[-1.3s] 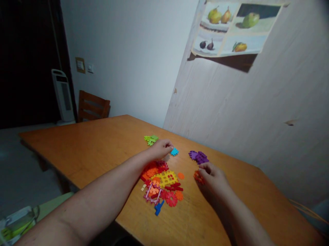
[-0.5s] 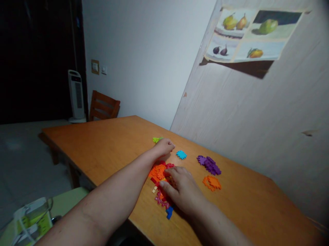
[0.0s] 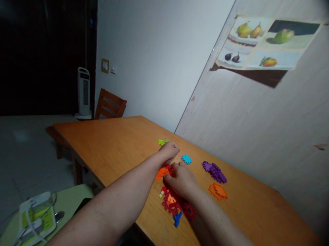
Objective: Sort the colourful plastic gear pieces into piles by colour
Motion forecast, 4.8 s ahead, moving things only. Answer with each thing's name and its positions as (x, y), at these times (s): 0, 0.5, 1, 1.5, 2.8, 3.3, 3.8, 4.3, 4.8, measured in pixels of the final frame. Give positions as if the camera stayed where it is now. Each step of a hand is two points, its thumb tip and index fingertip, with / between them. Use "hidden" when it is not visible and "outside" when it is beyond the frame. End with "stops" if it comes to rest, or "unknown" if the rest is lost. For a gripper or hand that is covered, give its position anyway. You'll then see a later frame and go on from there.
orange plastic gear piece: (169, 172) (179, 171) (221, 184) hidden (219, 192) stops
yellow square window piece: (185, 187) (185, 187) (185, 187) (185, 187) (185, 187) (192, 182) (185, 165) (175, 162) (175, 162)
left hand: (178, 151)/(176, 154) (179, 151)/(176, 154) (180, 154)/(177, 157) (181, 157)/(177, 159) (182, 169)/(182, 172) (189, 173)/(186, 176) (182, 163)/(182, 163) (172, 150)/(170, 152) (172, 165)/(169, 170)
right hand: (167, 175)/(170, 172) (182, 163)/(181, 169) (224, 176)/(222, 180) (200, 188)/(197, 189) (195, 185)/(197, 189) (195, 182)/(200, 188) (202, 176)/(201, 180) (214, 177)/(211, 179) (231, 178)/(225, 179)

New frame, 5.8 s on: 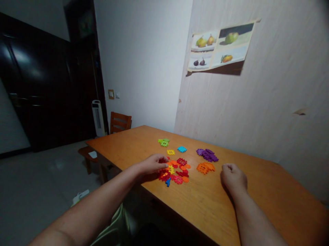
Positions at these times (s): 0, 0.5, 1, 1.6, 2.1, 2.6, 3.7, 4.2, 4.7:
yellow toothed plastic piece: (171, 170) (171, 170) (171, 170) (176, 169) (173, 160) (166, 150) (169, 149) stops
pinkish-red square frame piece: (164, 176) (167, 171) (170, 163) (181, 162) stops
left hand: (167, 167)/(168, 165) (166, 178)/(166, 169) (173, 165)/(171, 159) (174, 171)/(173, 167) (174, 156)/(172, 159) (164, 145)/(162, 149) (174, 153)/(172, 157) (185, 160)/(187, 155) (182, 152)/(183, 153)
right hand: (224, 167)/(223, 169) (223, 169)/(222, 171) (224, 169)/(222, 171) (224, 168)/(222, 172) (223, 168)/(221, 171) (223, 168)/(220, 172) (222, 168)/(221, 172) (215, 165)/(215, 163) (206, 169)/(207, 169)

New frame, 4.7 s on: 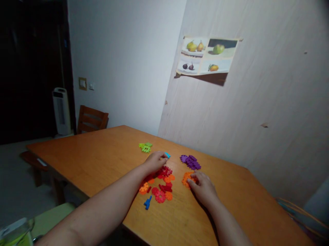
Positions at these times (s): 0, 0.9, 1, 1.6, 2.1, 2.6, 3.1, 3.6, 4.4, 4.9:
pinkish-red square frame piece: (165, 172) (165, 172) (165, 172) (166, 171) (167, 171) (167, 170) (167, 169) (174, 167) stops
dark red square frame piece: (167, 171) (167, 171) (167, 171) (167, 171) (174, 167) stops
left hand: (166, 160)/(167, 161) (162, 153)/(163, 155) (162, 154)/(163, 156) (161, 177)/(166, 172) (173, 160)/(173, 157) (170, 175)/(168, 170) (168, 164)/(170, 162) (172, 160)/(172, 159) (168, 169)/(168, 169) (165, 194)/(166, 189)
right hand: (190, 179)/(191, 179) (190, 181)/(192, 174) (191, 181)/(192, 175) (199, 177)/(199, 175) (200, 176)/(199, 174) (201, 175)/(199, 173) (203, 175)/(201, 174) stops

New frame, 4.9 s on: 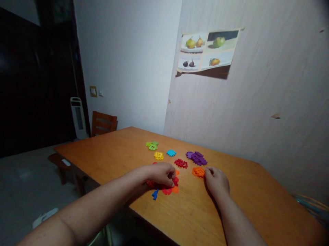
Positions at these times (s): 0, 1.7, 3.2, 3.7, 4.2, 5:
small red connector stick: (174, 181) (173, 162) (173, 162) (172, 160) (174, 160) (177, 160)
small red connector stick: (175, 183) (173, 166) (173, 165) (172, 162) (173, 163) (175, 163)
right hand: (208, 170)/(206, 171) (207, 170)/(205, 171) (180, 168)/(177, 168) (174, 164)/(172, 161) (179, 161)/(178, 162) (188, 157)/(186, 158)

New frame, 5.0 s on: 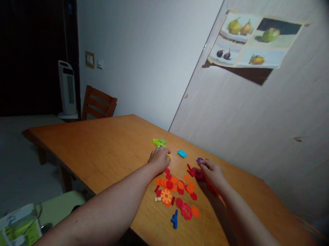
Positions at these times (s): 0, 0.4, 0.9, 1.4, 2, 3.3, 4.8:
small cream connector piece: (158, 199) (158, 199) (158, 199) (158, 199) (158, 199) (158, 199) (172, 182)
left hand: (168, 157)/(170, 154) (170, 158)/(173, 158) (171, 159)/(174, 159) (171, 159)/(173, 158) (171, 158)/(173, 158) (164, 149)/(165, 150) (172, 156)/(174, 157)
right hand: (201, 166)/(197, 165) (193, 185)/(187, 179) (185, 191)/(185, 194) (179, 196)/(178, 198) (177, 200)/(174, 200) (162, 190)/(157, 190) (173, 183)/(171, 186)

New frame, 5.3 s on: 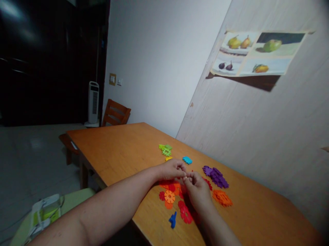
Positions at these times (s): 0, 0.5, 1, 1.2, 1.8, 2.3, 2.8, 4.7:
small cream connector piece: (185, 178) (168, 154) (168, 153) (170, 159) hidden hidden hidden hidden
left hand: (187, 177)/(186, 175) (168, 156)/(168, 155) (166, 156)/(169, 155) (167, 155)/(169, 155) (169, 155)/(171, 156) (171, 161)/(173, 156) (170, 156)/(171, 157) (176, 162)/(177, 163)
right hand: (184, 177)/(183, 177) (193, 173)/(193, 172) (196, 172)/(196, 171) (208, 170)/(207, 169) (233, 174)/(232, 175) (226, 174)/(223, 174) (221, 173)/(219, 175) (205, 188)/(207, 183)

